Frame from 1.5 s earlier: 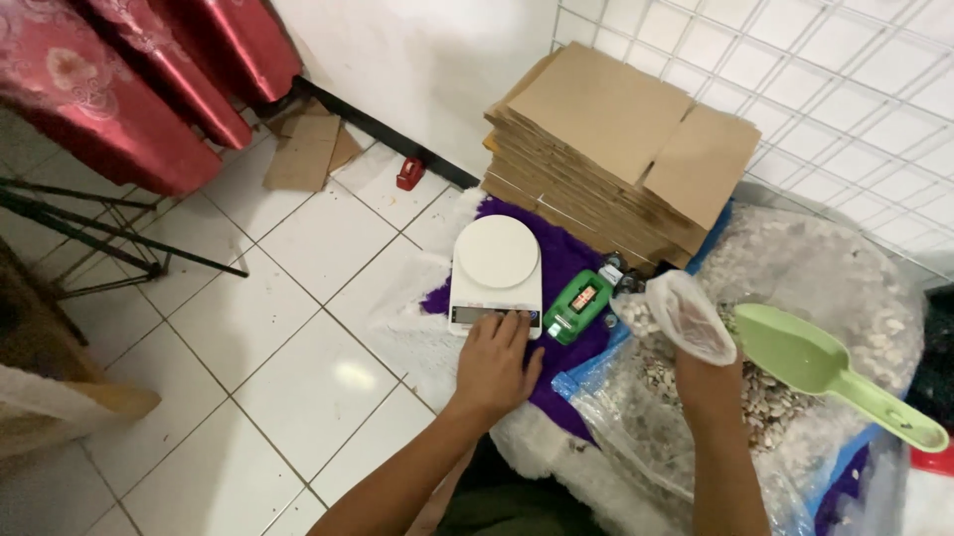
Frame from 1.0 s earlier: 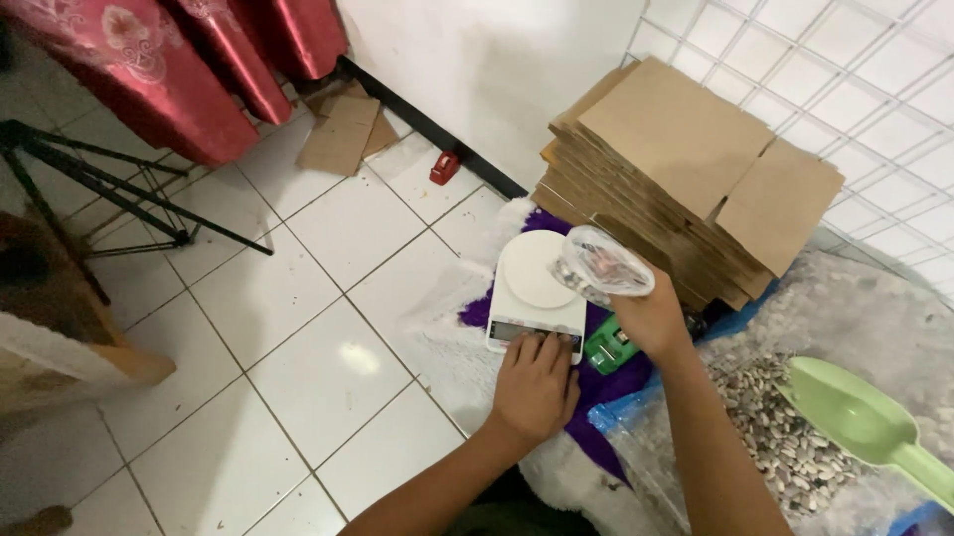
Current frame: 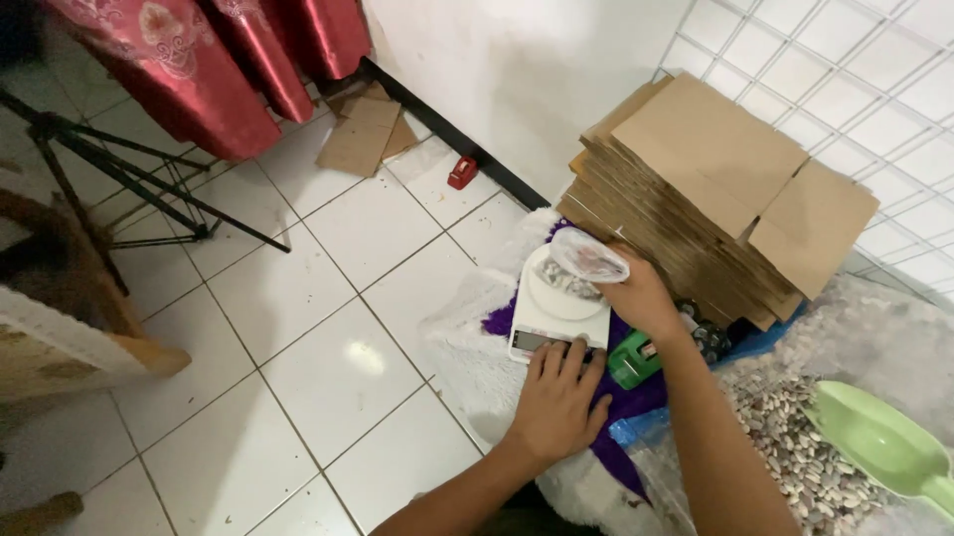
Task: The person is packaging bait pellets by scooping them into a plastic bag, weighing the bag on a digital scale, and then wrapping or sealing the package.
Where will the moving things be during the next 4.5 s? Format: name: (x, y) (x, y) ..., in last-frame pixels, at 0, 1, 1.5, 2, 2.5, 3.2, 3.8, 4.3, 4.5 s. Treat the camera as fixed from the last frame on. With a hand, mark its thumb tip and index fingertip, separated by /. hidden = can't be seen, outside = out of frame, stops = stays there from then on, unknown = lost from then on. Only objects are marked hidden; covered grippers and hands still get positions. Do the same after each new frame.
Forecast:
small clear plastic bag of pellets: (580, 265) (582, 261) (707, 311) (809, 479) (862, 528) (848, 516) (905, 534) outside outside
left hand: (611, 396)/(604, 352) (612, 397)/(607, 353) (611, 385)/(615, 359) (805, 464)/(785, 471) (870, 524)/(896, 485) (820, 476)/(829, 468) (907, 495)/(898, 476) (937, 516)/(896, 495) (919, 514)/(887, 484)
right hand: (588, 270)/(581, 255) (587, 275)/(586, 245) (736, 307)/(717, 294) (817, 477)/(808, 462) outside/(848, 526) outside outside outside outside

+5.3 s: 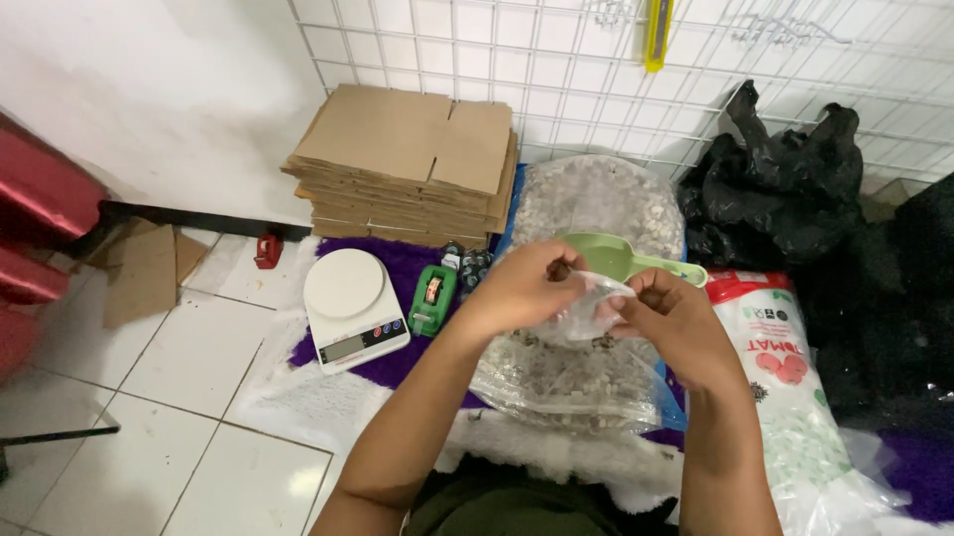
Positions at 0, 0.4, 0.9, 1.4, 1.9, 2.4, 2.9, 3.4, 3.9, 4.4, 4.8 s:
small clear plastic bag of pellets: (587, 308) (585, 303) (587, 301) (584, 307) (597, 321) (601, 330) (597, 331) (594, 324) (593, 321) (589, 314) (585, 310)
light green plastic scoop: (617, 258) (617, 258) (617, 258) (603, 245) (656, 270) (611, 257) (630, 261) (657, 258) (727, 230) (726, 239) (704, 239)
left hand: (582, 283)/(584, 277) (557, 272)/(560, 235) (566, 362)/(547, 278) (562, 351)/(543, 310) (560, 355)/(551, 315) (558, 360)/(550, 318) (560, 362)/(549, 320) (559, 362)/(550, 317) (562, 361)/(548, 321) (564, 353)/(546, 319) (564, 356)/(551, 313)
right hand: (611, 299)/(621, 299) (640, 295)/(640, 270) (708, 270)/(716, 272) (637, 250)/(640, 236) (682, 264)/(682, 266) (625, 259)/(626, 257) (663, 266)/(657, 268) (692, 258)/(685, 258) (791, 225)/(779, 226) (805, 222)/(790, 227) (776, 225)/(759, 229)

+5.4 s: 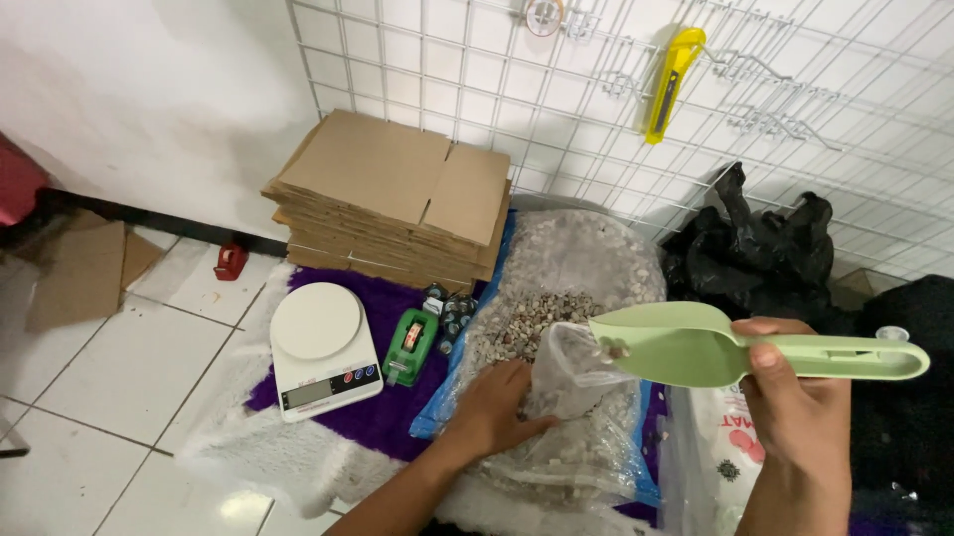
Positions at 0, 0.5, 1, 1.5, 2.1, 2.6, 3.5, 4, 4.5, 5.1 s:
small clear plastic bag of pellets: (574, 369) (578, 378) (582, 386) (598, 391) (606, 410) (593, 398) (604, 393) (607, 396) (620, 403) (571, 406)
light green plastic scoop: (713, 347) (749, 330) (598, 332) stops
left hand: (557, 423)/(536, 384) (557, 428)/(543, 382) (573, 396)/(562, 374) (608, 368)/(610, 359) (612, 424)/(616, 418) (561, 376)/(557, 370) (568, 374)/(573, 372) (565, 390)/(571, 390) (587, 380)/(592, 378) (551, 435)/(550, 412)
right hand: (762, 346)/(743, 327) (785, 339)/(779, 326) (639, 343)/(619, 347) (624, 376)/(622, 366) (626, 412)/(618, 401) (654, 401)/(644, 388) (665, 402)/(656, 389) (671, 406)/(662, 401) (667, 422)/(666, 350) (601, 430)/(580, 412)

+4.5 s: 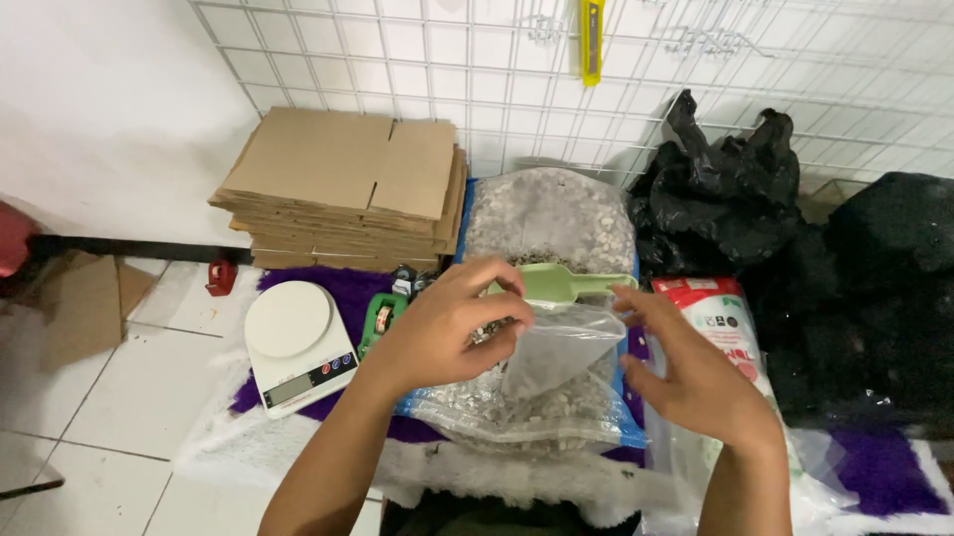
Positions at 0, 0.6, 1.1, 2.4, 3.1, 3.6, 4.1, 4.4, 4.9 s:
small clear plastic bag of pellets: (559, 347) (543, 361) (570, 399) (556, 412) (575, 346) (561, 388) (550, 377) (556, 344) (561, 371)
left hand: (524, 329)/(530, 327) (525, 392)/(523, 370) (537, 368)/(544, 354) (527, 371)/(552, 359) (547, 372)/(541, 358) (540, 372)/(538, 373) (529, 359)/(528, 356) (522, 343)/(514, 356) (530, 368)/(518, 377)
right hand: (624, 361)/(615, 289) (575, 380)/(554, 366) (581, 362)/(567, 356) (572, 382)/(569, 389) (573, 364)/(580, 362) (583, 367)/(565, 363) (575, 381)/(570, 384) (579, 360)/(575, 366) (588, 388)/(580, 402)

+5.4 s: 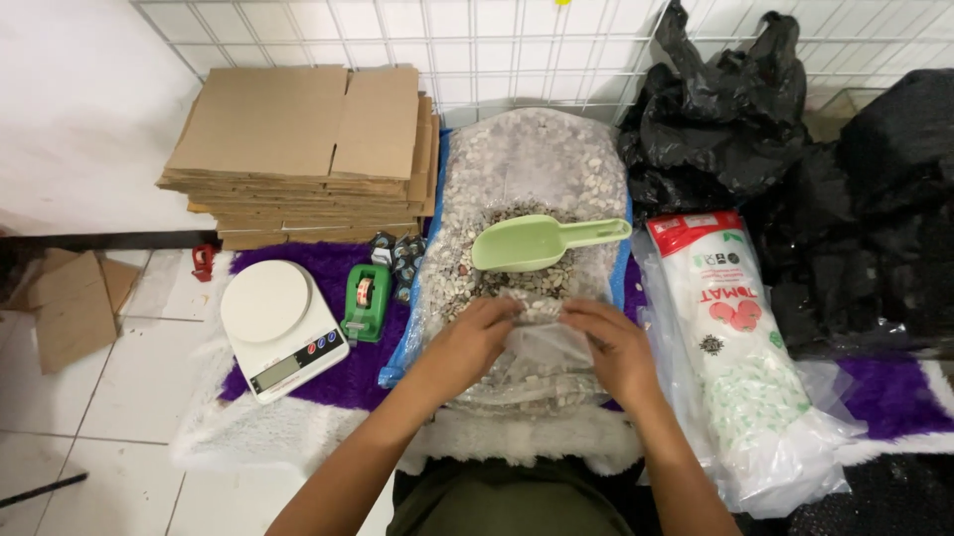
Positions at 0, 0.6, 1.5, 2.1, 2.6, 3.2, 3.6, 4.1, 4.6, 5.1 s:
small clear plastic bag of pellets: (543, 337) (545, 308) (539, 335) (532, 323) (539, 317) hidden hidden hidden hidden hidden
black plastic bag: (715, 101) (715, 101) (715, 101) (715, 101) (715, 101) (715, 101) (713, 105) (602, 228) (542, 247) (548, 242)
left hand: (508, 340)/(513, 331) (512, 304)/(501, 312) (510, 346)/(516, 334) (505, 315)/(498, 320) (553, 344)/(562, 322) (561, 335)/(551, 309) (567, 341)/(555, 315) (564, 335)/(556, 307) (534, 307)/(518, 322) (527, 269)/(509, 301)
right hand: (574, 330)/(562, 319) (563, 308)/(561, 313) (562, 341)/(549, 334) (556, 310)/(557, 320) (547, 307)/(563, 319) (628, 221)/(635, 206) (723, 142)/(722, 124) (564, 275)/(562, 221) (553, 293)/(546, 277) (508, 349)/(505, 340)

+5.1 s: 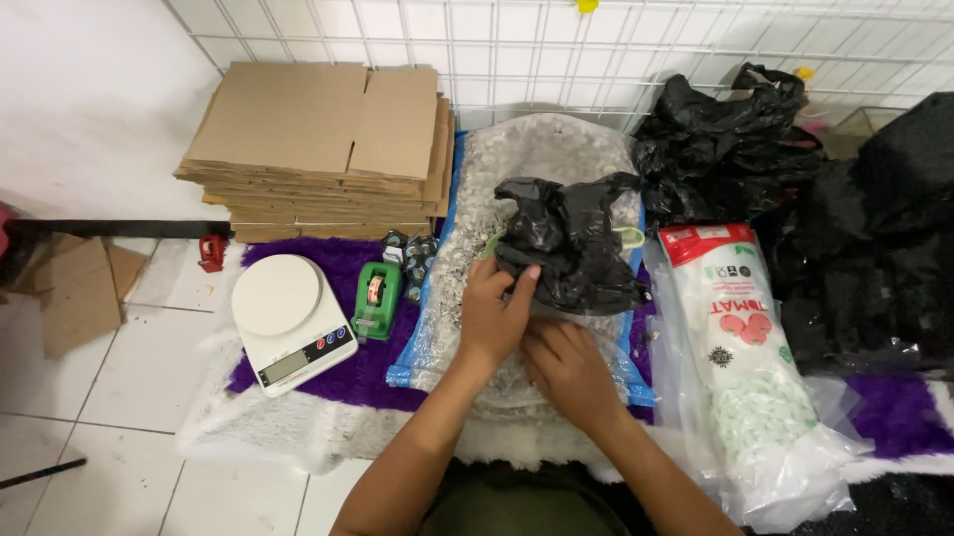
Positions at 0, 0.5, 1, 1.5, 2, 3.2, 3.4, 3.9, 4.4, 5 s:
small clear plastic bag of pellets: hidden hidden (575, 377) (522, 317) (524, 317) (517, 364) (513, 362) (508, 366) (507, 361) (511, 357)
black plastic bag: (568, 244) (556, 245) (558, 262) (543, 259) (534, 258) (511, 299) (511, 299) (525, 302) (521, 301) (533, 308)
left hand: (542, 271)/(522, 302) (511, 270)/(510, 296) (505, 307)/(495, 273) (492, 331)/(496, 325) (510, 345)/(510, 329) (549, 441)/(549, 435) (507, 381)/(522, 367) (504, 386)/(509, 382) (501, 378)/(506, 371) (503, 365)/(503, 356)
right hand: (518, 350)/(516, 340) (525, 342)/(521, 308) (577, 396)/(585, 358) (536, 333)/(529, 309) (529, 324)/(520, 306) (516, 356)/(520, 359) (514, 355)/(520, 366) (513, 360)/(513, 361) (508, 353)/(514, 345) (535, 377)/(539, 375)

